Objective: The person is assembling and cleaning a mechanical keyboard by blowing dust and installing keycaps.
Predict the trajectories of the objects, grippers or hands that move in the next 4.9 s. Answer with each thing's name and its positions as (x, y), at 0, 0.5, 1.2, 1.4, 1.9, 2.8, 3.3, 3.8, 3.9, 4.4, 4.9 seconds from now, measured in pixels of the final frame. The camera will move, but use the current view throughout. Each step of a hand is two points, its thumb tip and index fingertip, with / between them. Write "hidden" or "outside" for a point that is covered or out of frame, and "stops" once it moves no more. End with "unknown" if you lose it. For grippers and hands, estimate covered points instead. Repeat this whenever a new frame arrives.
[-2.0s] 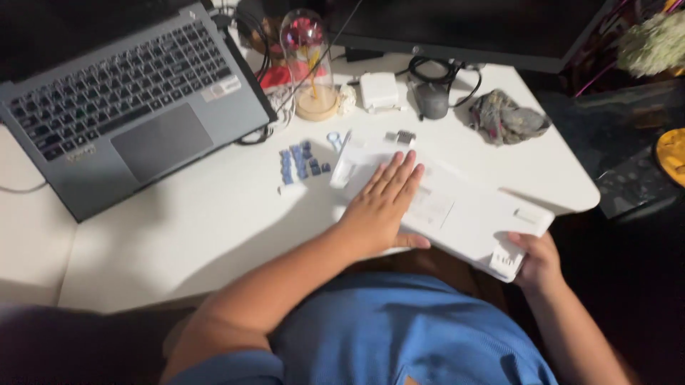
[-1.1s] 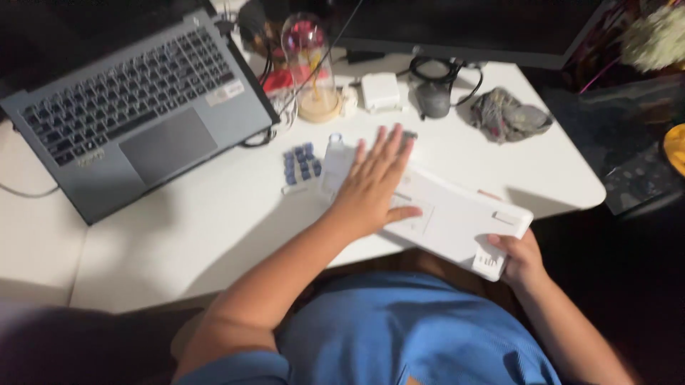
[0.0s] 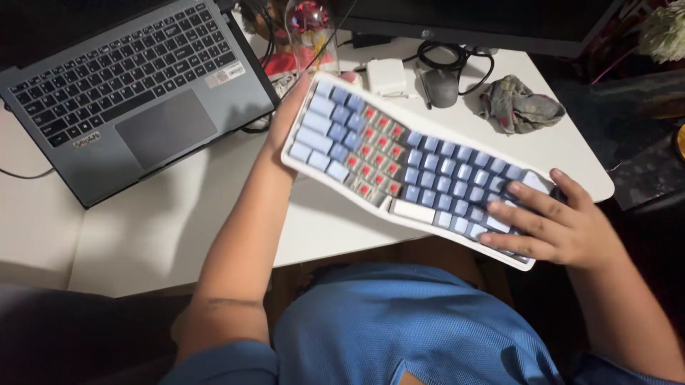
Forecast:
white mechanical keyboard with blue keys: (420, 174) (485, 137) (544, 88) (550, 91) (550, 117) (548, 122) (538, 124) (510, 142) stops
white and grey cleaning brush: hidden hidden (410, 125) (411, 111) stops
left hand: (292, 76)/(350, 79) (373, 100)/(396, 105) (399, 146)/(392, 116) (394, 127)/(415, 100) (353, 158)/(372, 141) (395, 180)/(358, 148) (391, 203)/(384, 170) (383, 208)/(381, 170) (377, 192)/(358, 151) (409, 208)/(406, 170) (409, 206)/(422, 206)
right hand: (511, 225)/(490, 224) (613, 168)/(534, 125) (568, 109)/(532, 93) (576, 118)/(540, 98) (575, 141)/(543, 108) (569, 150)/(540, 118) (555, 153)/(527, 127) (528, 167)/(501, 142) (526, 168)/(499, 141) (525, 163)/(496, 138) (529, 162)/(500, 136)

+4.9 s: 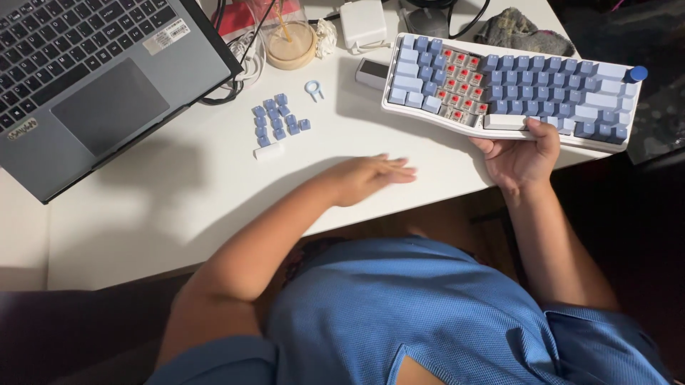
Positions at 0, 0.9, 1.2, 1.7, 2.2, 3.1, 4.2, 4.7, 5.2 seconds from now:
white mechanical keyboard with blue keys: (512, 92) (509, 91) (509, 105) (494, 125) (558, 79) (506, 139) (487, 124) (479, 136) (492, 137)
white and grey cleaning brush: (375, 75) (375, 75) (375, 75) (375, 75) (408, 89) (381, 115) (318, 91) hidden (476, 138)
left hand: (398, 177)/(414, 176) (379, 175)/(385, 140) (367, 144)/(363, 128) (417, 194)/(418, 169) (388, 102)/(400, 68) (386, 153)/(391, 110) (275, 109)/(264, 73) (410, 181)/(382, 135) (428, 184)/(423, 147)
right hand: (534, 120)/(502, 90) (533, 123)/(503, 90) (519, 139)/(496, 115) (505, 162)/(492, 126) (552, 123)/(523, 86) (469, 176)/(478, 132) (511, 168)/(485, 128) (487, 177)/(469, 144) (483, 176)/(471, 145)

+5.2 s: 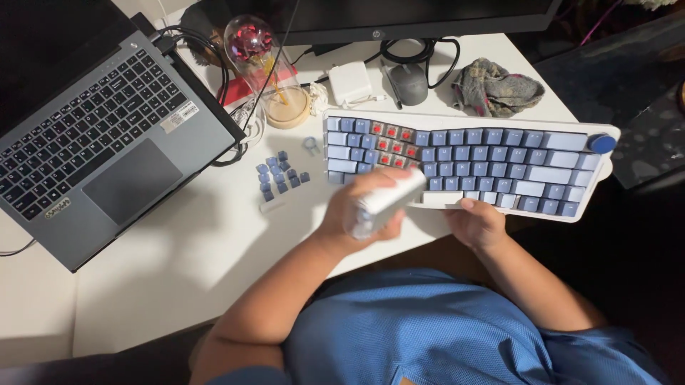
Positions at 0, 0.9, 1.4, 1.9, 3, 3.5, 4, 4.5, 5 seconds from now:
white mechanical keyboard with blue keys: (467, 165) (452, 166) (470, 160) (471, 159) (475, 174) (466, 171) (473, 164) (466, 166) (460, 164)
white and grey cleaning brush: (385, 203) (373, 198) (352, 214) (361, 233) (319, 190) (343, 193) (322, 204) (329, 215) (333, 200)
left hand: (408, 218)/(395, 187) (406, 212)/(400, 178) (390, 217)/(379, 181) (400, 224)/(384, 203) (368, 170)/(340, 148) (384, 172)/(357, 147) (372, 176)/(351, 149) (380, 201)/(369, 177) (376, 168)/(363, 144)
right hand: (465, 201)/(450, 174) (455, 200)/(434, 184) (462, 200)/(439, 177) (464, 200)/(441, 177) (458, 217)/(448, 183) (458, 213)/(447, 181) (465, 208)/(443, 180) (463, 204)/(444, 174) (459, 204)/(438, 177)

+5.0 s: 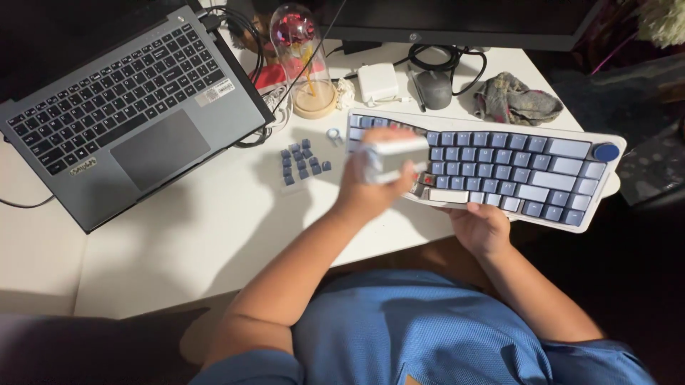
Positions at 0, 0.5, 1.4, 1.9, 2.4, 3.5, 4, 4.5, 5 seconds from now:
white mechanical keyboard with blue keys: (479, 167) (491, 167) (502, 163) (502, 162) (496, 159) (494, 140) (445, 172) (432, 158) (424, 157)
white and grey cleaning brush: (392, 160) (395, 164) (341, 168) (396, 190) (379, 182) (371, 108) (389, 119) stops
left hand: (406, 156)/(395, 133) (419, 183)/(410, 153) (356, 164)/(338, 141) (413, 199)/(400, 170) (401, 185)/(389, 160) (381, 110)/(375, 110) (370, 212)/(358, 128) (369, 195)/(351, 123) (366, 192)/(353, 122)
right hand: (474, 205)/(456, 177) (481, 204)/(459, 173) (495, 205)/(472, 173) (481, 202)/(466, 172) (481, 197)/(463, 167) (508, 167)/(486, 137) (467, 193)/(443, 170) (467, 171)/(439, 167) (494, 195)/(456, 190)

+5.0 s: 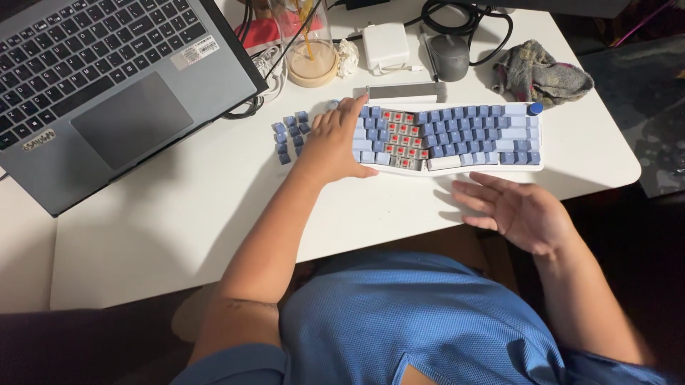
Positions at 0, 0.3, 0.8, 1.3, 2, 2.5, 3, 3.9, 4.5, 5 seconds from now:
blue keycap: (278, 127) (278, 127) (278, 127) (269, 131) (284, 122) (382, 109) stops
blue keycap: (280, 138) (280, 138) (280, 138) (281, 141) (324, 102) (432, 134) (402, 120) (389, 123) (380, 124) (380, 124)
left hand: (372, 175)/(361, 96) (352, 159)/(333, 89) (266, 136)/(265, 125) (268, 132)/(269, 126) (285, 127)/(280, 119) (383, 116)/(382, 107) (381, 110)/(378, 109) (355, 95)/(352, 94) (274, 129)/(273, 126) (278, 151)/(279, 144)
right hand: (514, 185)/(470, 176) (468, 185)/(461, 179) (349, 151)/(345, 143) (284, 143)/(281, 142) (333, 105)/(321, 95) (437, 136)/(439, 124) (409, 128)/(407, 120) (398, 136)/(394, 131) (407, 136)/(398, 132) (305, 164)/(296, 163)

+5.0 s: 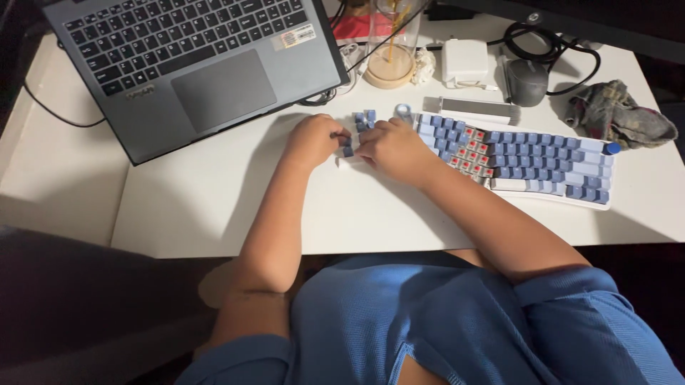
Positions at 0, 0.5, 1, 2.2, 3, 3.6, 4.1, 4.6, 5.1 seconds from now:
blue keycap: (345, 140) (337, 138) (468, 152) (457, 146) (457, 146) (457, 146) (457, 146) hidden hidden
blue keycap: (348, 152) (350, 151) (527, 158) (463, 161) (466, 159) (458, 158) hidden hidden hidden
white spacebar keycap: (350, 161) (350, 161) hidden hidden hidden (350, 160) (473, 177) stops
left hand: (344, 141)/(345, 134) (336, 141)/(339, 135) (463, 156)/(462, 151) (433, 146)/(454, 137) (412, 144)/(435, 136) (348, 169)/(347, 158) (466, 176)/(463, 175) (466, 180)/(468, 180) (469, 181)/(470, 180)
right hand: (371, 160)/(362, 156) (351, 158)/(355, 154) (527, 153)/(533, 143) (466, 171)/(467, 162) (474, 171)/(468, 165) (412, 198)/(406, 190) (508, 200)/(507, 183) (492, 201)/(486, 184) (498, 198)/(492, 182)

